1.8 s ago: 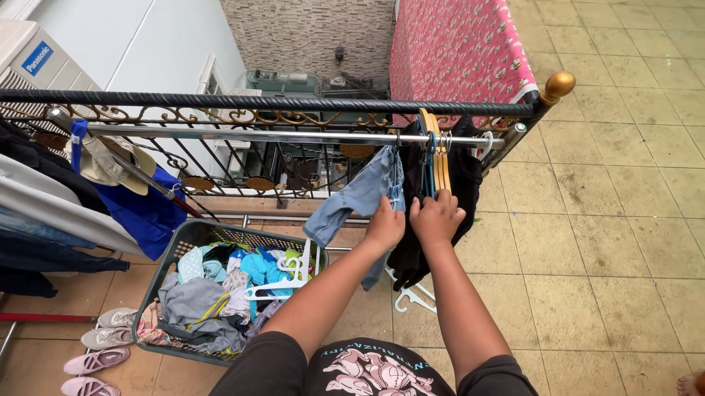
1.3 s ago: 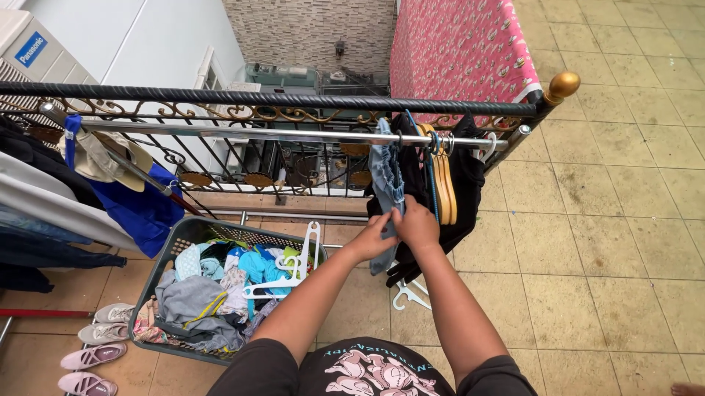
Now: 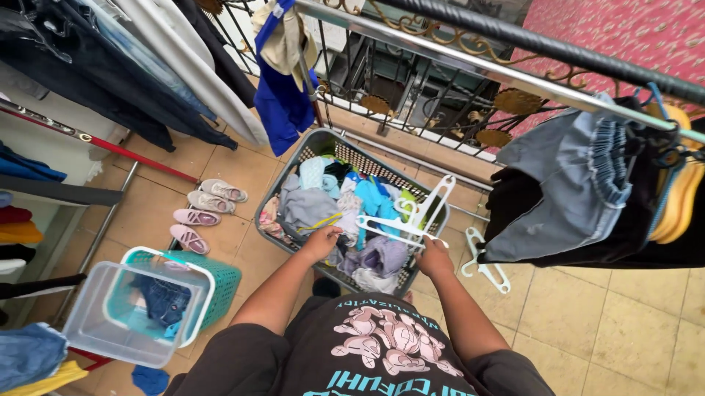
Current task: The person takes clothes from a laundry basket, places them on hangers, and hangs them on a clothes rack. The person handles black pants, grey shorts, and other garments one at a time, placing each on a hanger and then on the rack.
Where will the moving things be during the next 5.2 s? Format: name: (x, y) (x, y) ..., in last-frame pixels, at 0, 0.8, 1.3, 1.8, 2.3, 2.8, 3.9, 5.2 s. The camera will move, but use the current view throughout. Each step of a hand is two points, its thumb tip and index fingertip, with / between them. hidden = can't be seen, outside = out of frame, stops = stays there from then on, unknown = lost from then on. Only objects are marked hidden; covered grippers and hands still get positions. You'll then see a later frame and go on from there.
grey pants with yellow stripes: (311, 211) (315, 210) (311, 213) (322, 198) (342, 201) (343, 183) (340, 198) (324, 195)
left hand: (336, 235)/(342, 231) (298, 208)/(296, 203) (293, 190)/(298, 188) (305, 165)/(309, 151) (308, 241)/(304, 221) (342, 227)/(327, 224) (303, 196)/(302, 205) (285, 171)/(291, 170)
right hand: (419, 253)/(426, 237) (392, 247)/(401, 235) (359, 225)/(366, 215) (326, 222)/(329, 221) (394, 181)/(394, 181) (388, 160)/(390, 147) (330, 222)/(361, 206) (389, 209)/(401, 198)

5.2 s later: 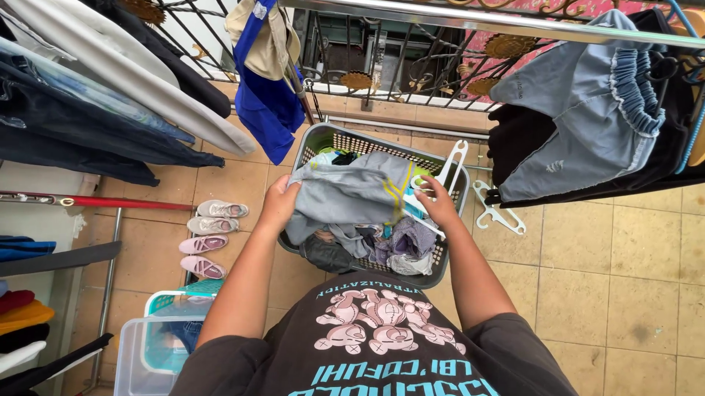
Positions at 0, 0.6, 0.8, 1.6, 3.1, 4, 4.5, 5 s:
grey pants with yellow stripes: (347, 196) (345, 199) (344, 198) (368, 210) (323, 187) (326, 184) (345, 183) (347, 184)
white plastic hanger: (421, 209) (418, 200) (430, 202) (479, 139) (358, 168) (356, 167) (367, 154) (374, 158)
left hand: (302, 183)/(305, 179) (299, 219)/(298, 228) (300, 224)/(306, 218) (352, 205)/(356, 196) (274, 138)/(274, 132) (293, 146)/(300, 143) (318, 160)/(307, 158) (337, 164)/(325, 162)
right hand: (414, 192)/(421, 177) (423, 216)/(429, 210) (441, 224)/(443, 209) (437, 172)/(422, 150) (390, 188)/(392, 182) (399, 176)/(394, 168) (422, 164)/(421, 152) (410, 155)/(413, 144)

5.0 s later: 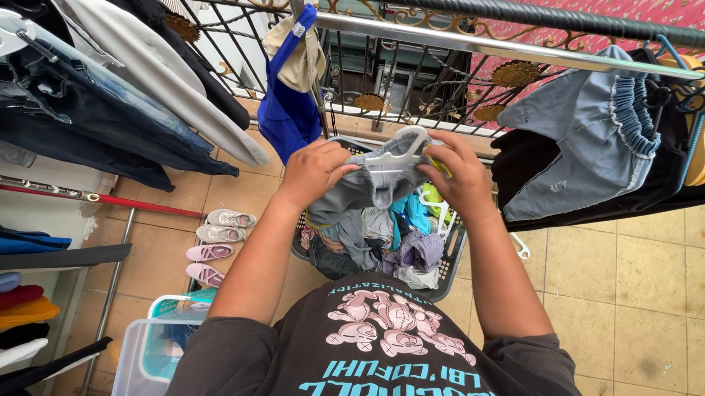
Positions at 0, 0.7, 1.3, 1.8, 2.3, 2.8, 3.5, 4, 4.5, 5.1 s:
grey pants with yellow stripes: (363, 185) (370, 186) (383, 172) (378, 173) (384, 178) (378, 178) (375, 187) (374, 193) (403, 144) (467, 119)
white plastic hanger: (391, 161) (398, 161) (423, 151) (411, 139) (428, 154) (415, 153) (416, 165) (423, 173) (486, 140) (596, 134)
left hand: (355, 166)/(343, 164) (375, 157)/(369, 152) (359, 160)/(352, 153) (350, 157)/(345, 149) (366, 167)/(360, 163) (349, 164)/(344, 158) (355, 169)/(351, 162) (365, 173)/(367, 165) (393, 204)/(380, 166) (407, 213)/(401, 185)
right hand: (423, 160)/(427, 149) (429, 171)/(429, 164) (465, 147)/(462, 134) (443, 167)/(436, 129) (450, 154)/(453, 158) (466, 165)/(466, 145) (418, 177)/(420, 166) (401, 184)/(402, 164) (450, 143)/(449, 136) (549, 112)/(541, 109)

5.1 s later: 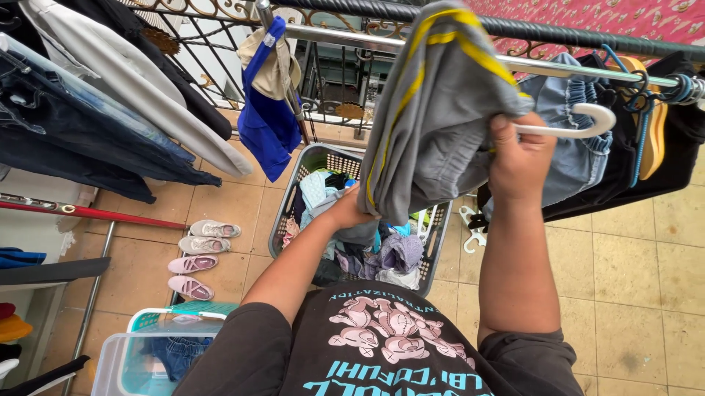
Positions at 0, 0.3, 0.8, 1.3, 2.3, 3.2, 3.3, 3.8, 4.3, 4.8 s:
grey pants with yellow stripes: (432, 121) (474, 99) (486, 121) (576, 133) (540, 180) (535, 177) (535, 177) (535, 181) (532, 174) (531, 169)
white plastic hanger: (540, 130) (592, 131) (562, 152) (667, 166) (563, 136) (547, 139) (546, 136) (549, 140) (564, 116) (556, 101)
left hand: (383, 214)/(378, 188) (381, 171)/(374, 161) (468, 118)/(457, 112) (536, 162)/(526, 151) (559, 149)/(562, 121) (550, 152)/(531, 138) (548, 151)/(529, 138) (555, 150)/(541, 137) (570, 144)/(560, 116) (554, 146)/(552, 125)
right hand: (498, 111)/(491, 108) (564, 113)/(551, 118) (536, 144)/(530, 131) (636, 151)/(632, 137) (553, 144)/(547, 136) (559, 171)/(565, 147) (560, 173)/(567, 159) (558, 174)/(549, 167) (560, 142)/(546, 156) (562, 137)/(547, 146)

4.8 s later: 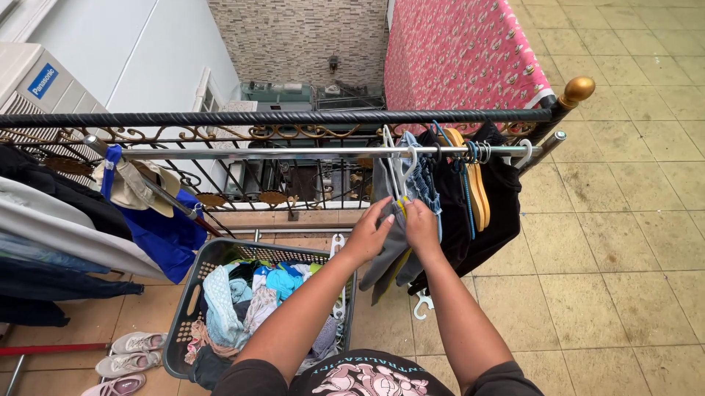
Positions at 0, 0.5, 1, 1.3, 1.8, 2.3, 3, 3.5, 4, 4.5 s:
grey pants with yellow stripes: (387, 240) (404, 280) (404, 285) (397, 262) (396, 250) (373, 239) (276, 248) (253, 269) (237, 292) (254, 273)
white plastic hanger: (395, 176) (397, 206) (403, 229) (404, 230) (402, 223) (393, 179) (287, 179) (295, 188) (306, 200) (260, 238)
left hand: (391, 217)/(390, 198) (390, 256)/(380, 238) (343, 222)/(352, 211) (335, 203)/(343, 196) (341, 193)/(347, 186) (301, 150)/(309, 136) (184, 221)/(192, 218) (189, 262)/(189, 253) (223, 267)/(223, 257) (246, 239)/(249, 230)
right hand: (408, 206)/(402, 215) (420, 238)/(414, 244) (446, 259)/(442, 256) (448, 259)/(443, 257) (440, 253)/(439, 254) (433, 216)/(432, 204) (324, 199)/(328, 198) (304, 217)/(308, 202) (324, 222)/(325, 217) (276, 263)/(273, 250)

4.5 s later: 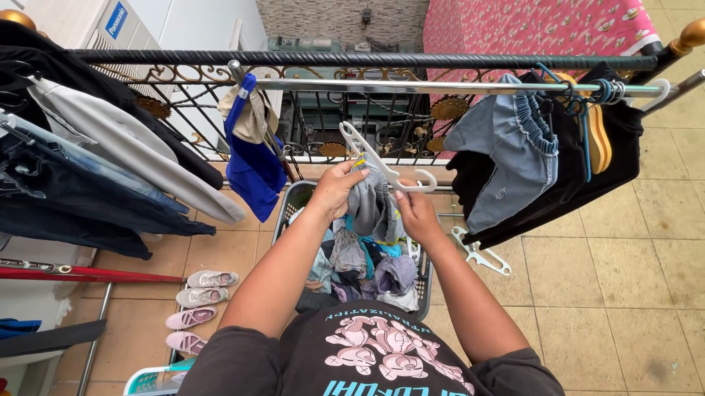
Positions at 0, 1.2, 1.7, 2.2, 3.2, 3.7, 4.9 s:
grey pants with yellow stripes: (372, 204) (367, 198) (369, 200) (380, 208) (393, 212) (376, 196) (393, 196)
white plastic hanger: (383, 169) (350, 175) (362, 173) (377, 189) (380, 221) (374, 228) (379, 214)
left hand: (368, 170)/(365, 163) (333, 151)/(334, 150) (335, 156)/(336, 154) (353, 198)/(351, 187) (391, 200)/(391, 194) (384, 197)/(381, 206) (361, 183)/(362, 182)
right hand: (400, 193)/(394, 181) (389, 220)/(395, 188) (415, 186)/(420, 183) (430, 187)/(443, 187) (399, 181)/(412, 173) (386, 181)/(396, 162) (386, 239)/(376, 215)

